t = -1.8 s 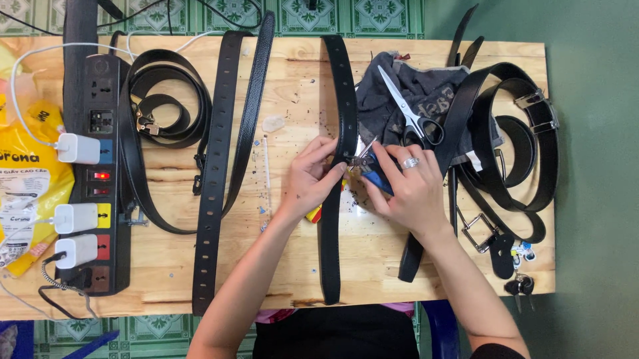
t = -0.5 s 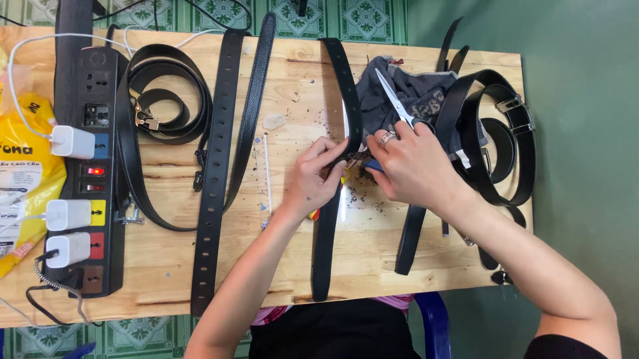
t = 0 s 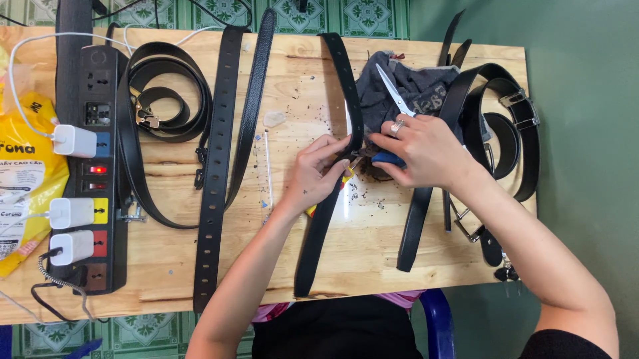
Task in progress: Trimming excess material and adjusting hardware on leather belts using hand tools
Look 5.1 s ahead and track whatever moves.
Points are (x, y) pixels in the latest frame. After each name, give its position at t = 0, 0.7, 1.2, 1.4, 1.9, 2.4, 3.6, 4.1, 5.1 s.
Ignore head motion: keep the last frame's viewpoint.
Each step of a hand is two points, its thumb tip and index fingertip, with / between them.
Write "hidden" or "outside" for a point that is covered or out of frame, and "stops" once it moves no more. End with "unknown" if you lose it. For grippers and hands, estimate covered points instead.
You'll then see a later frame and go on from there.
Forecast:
black leather belt with punched holes: (348, 155) (343, 154) (343, 155) (343, 155) (342, 153) (340, 154) (347, 155) (347, 154) (335, 152)
blue-handled cutting pliers: (380, 157) (374, 163) (372, 163) (372, 164) (365, 166) (363, 167) (355, 171) (360, 167) (384, 170)
left hand: (346, 161)/(351, 134) (348, 157)/(345, 130) (342, 156)/(343, 131) (344, 156)/(343, 131) (341, 154)/(338, 131) (343, 154)/(336, 129) (341, 155)/(337, 135) (343, 151)/(341, 133) (329, 141)/(328, 124)
right hand: (374, 164)/(375, 141) (368, 170)/(375, 143) (367, 170)/(370, 147) (365, 171)/(370, 150) (356, 173)/(366, 151) (351, 170)/(361, 153) (347, 171)/(364, 153) (355, 168)/(348, 164) (398, 157)/(362, 164)

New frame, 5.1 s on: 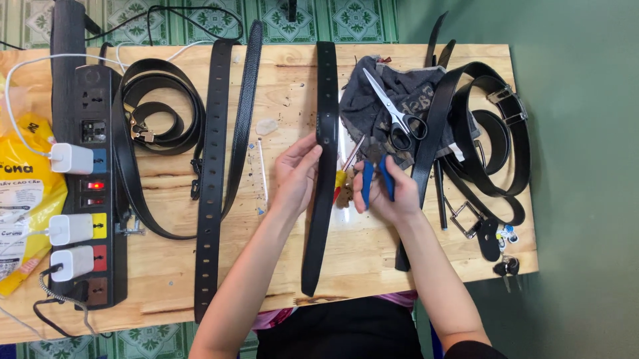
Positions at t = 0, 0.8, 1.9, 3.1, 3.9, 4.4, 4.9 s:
black leather belt with punched holes: (327, 156) (340, 154) (344, 156) stops
left hand: (321, 146)/(319, 129) (340, 155)/(338, 144) (341, 158)/(343, 150) (343, 161)/(347, 153) (340, 156)/(344, 150) (343, 158)/(345, 152) (340, 160)/(339, 150)
right hand: (389, 158)/(354, 166) (360, 162)/(375, 135) (361, 165)/(373, 143) (357, 166)/(365, 141) (352, 172)/(361, 146) (360, 168)/(371, 139) (360, 164)/(375, 138)

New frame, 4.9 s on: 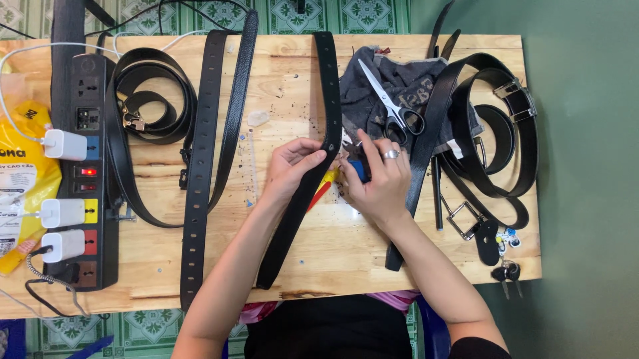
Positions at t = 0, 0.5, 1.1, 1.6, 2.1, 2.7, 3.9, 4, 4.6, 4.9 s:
black leather belt with punched holes: (329, 154) (312, 152) (317, 153) (324, 152) (331, 155) (337, 152) (329, 164) (324, 161) (328, 160) (329, 158)
blue-handled cutting pliers: (356, 166) (359, 169) (365, 169) (350, 171) (345, 178) (347, 177) (363, 179) (373, 180) (360, 168) (360, 167)
left hand: (326, 155)/(325, 144) (310, 145)/(313, 137) (325, 148)/(322, 137) (326, 153)/(326, 144) (332, 157)/(333, 143) (334, 155)/(337, 142) (325, 169)/(334, 162) (321, 166)/(328, 159) (328, 166)/(330, 154) (331, 164)/(334, 149)
right hand: (342, 159)/(358, 132) (339, 168)/(353, 138) (353, 163)/(362, 128) (352, 175)/(345, 166) (355, 167)/(344, 173) (356, 167)/(345, 174) (355, 176)/(356, 177) (359, 182)/(358, 169) (347, 167)/(355, 153) (346, 168)/(355, 154)

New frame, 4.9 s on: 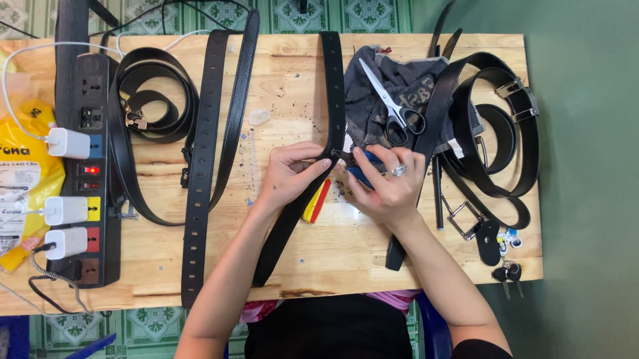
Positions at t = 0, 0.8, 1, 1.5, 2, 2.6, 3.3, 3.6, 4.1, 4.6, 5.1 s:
black leather belt with punched holes: (330, 158) (324, 153) (314, 150) (317, 149) (323, 151) (314, 151) (313, 159) (313, 160) (313, 159) stops
blue-handled cutting pliers: (360, 167) (359, 166) (366, 167) (350, 165) (356, 164) (337, 158) (334, 159) (342, 159) (344, 156) stops
left hand: (332, 163)/(335, 148) (322, 153)/(328, 152) (322, 147)/(324, 144) (322, 147)/(325, 140) (328, 153)/(327, 149) (320, 155)/(323, 147) (314, 164)/(321, 160) (317, 163)/(324, 162) (316, 162)/(321, 162) (318, 160)/(320, 162) (315, 158)/(321, 157)
right hand: (346, 167)/(356, 153) (344, 164)/(354, 144) (355, 160)/(353, 141) (340, 164)/(346, 143) (345, 163)/(350, 147) (333, 160)/(336, 144) (339, 160)/(333, 140) (337, 163)/(337, 145) (338, 161)/(339, 147) (335, 153)/(339, 145) (335, 159)/(336, 144)

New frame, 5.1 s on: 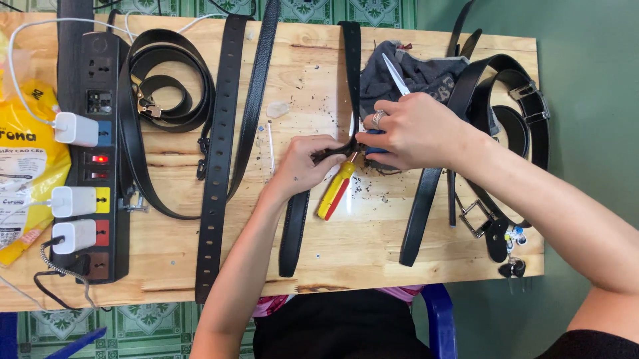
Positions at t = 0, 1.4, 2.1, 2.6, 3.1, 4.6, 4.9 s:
blue-handled cutting pliers: (372, 150) (374, 148) (377, 152) (377, 155) (375, 157) (369, 168) (366, 156)
left hand: (343, 154)/(350, 152) (347, 154)/(351, 151) (347, 154)/(350, 152) (348, 151)/(351, 150) (347, 148)/(348, 147) (342, 145)/(353, 135) (335, 142)/(349, 134)

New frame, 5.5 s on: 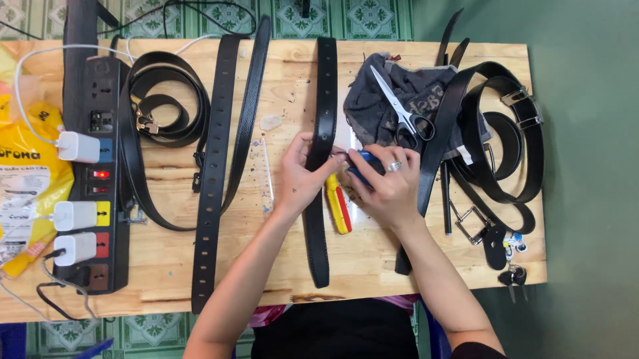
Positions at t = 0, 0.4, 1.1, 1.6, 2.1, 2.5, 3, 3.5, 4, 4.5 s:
black leather belt with punched holes: (319, 155) (319, 149) (339, 159) (338, 158) (345, 157) (351, 157) (326, 162) (331, 160) (313, 155) (306, 153)
blue-handled cutting pliers: (359, 168) (378, 168) (368, 176) (379, 178) (370, 192) (366, 184) (383, 175) (372, 169) (374, 164) (375, 162)
left hand: (342, 155)/(328, 139) (313, 137)/(322, 137) (335, 156)/(342, 150) (335, 156)/(342, 153) (336, 157)/(349, 153) (343, 157)/(353, 145) (341, 162)/(336, 138) (346, 161)/(339, 152) (314, 137)/(320, 134) (314, 137)/(316, 131)
right hand: (346, 169)/(349, 152) (364, 160)/(373, 143) (358, 175)/(359, 151) (381, 176)/(362, 150) (368, 181)/(343, 189) (374, 174)/(337, 182) (397, 163)/(351, 156) (380, 171)/(358, 152) (365, 162)/(378, 141) (335, 211)/(345, 173)

